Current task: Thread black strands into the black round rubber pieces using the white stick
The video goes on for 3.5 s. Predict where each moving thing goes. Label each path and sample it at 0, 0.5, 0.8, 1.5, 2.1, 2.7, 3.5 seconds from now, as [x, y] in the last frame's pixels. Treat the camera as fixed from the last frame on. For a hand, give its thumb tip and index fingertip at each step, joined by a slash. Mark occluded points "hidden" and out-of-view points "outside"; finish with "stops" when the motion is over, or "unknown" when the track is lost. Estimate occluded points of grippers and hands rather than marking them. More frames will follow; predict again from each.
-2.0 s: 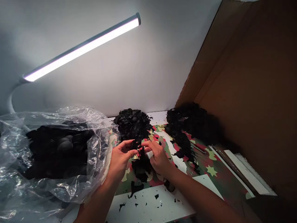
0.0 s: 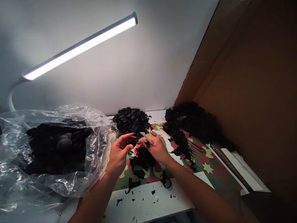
white stick: [147, 138] [148, 136] [153, 133] [152, 135] [152, 135] [153, 132] [154, 140]
stack of black round rubber pieces: [134, 141] [136, 144] [136, 144] [135, 147] [136, 147] [132, 141] hidden
left hand: [135, 143]/[132, 134] [140, 147]/[138, 139] [136, 145]/[135, 139] [137, 150]/[132, 153] [136, 148]/[131, 150] [130, 139]/[133, 136] [65, 128]/[62, 121]
right hand: [140, 140]/[139, 146] [140, 141]/[141, 147] [141, 139]/[141, 149] [140, 143]/[140, 152] [139, 146]/[139, 151] [155, 132]/[149, 132] [154, 149]/[155, 147]

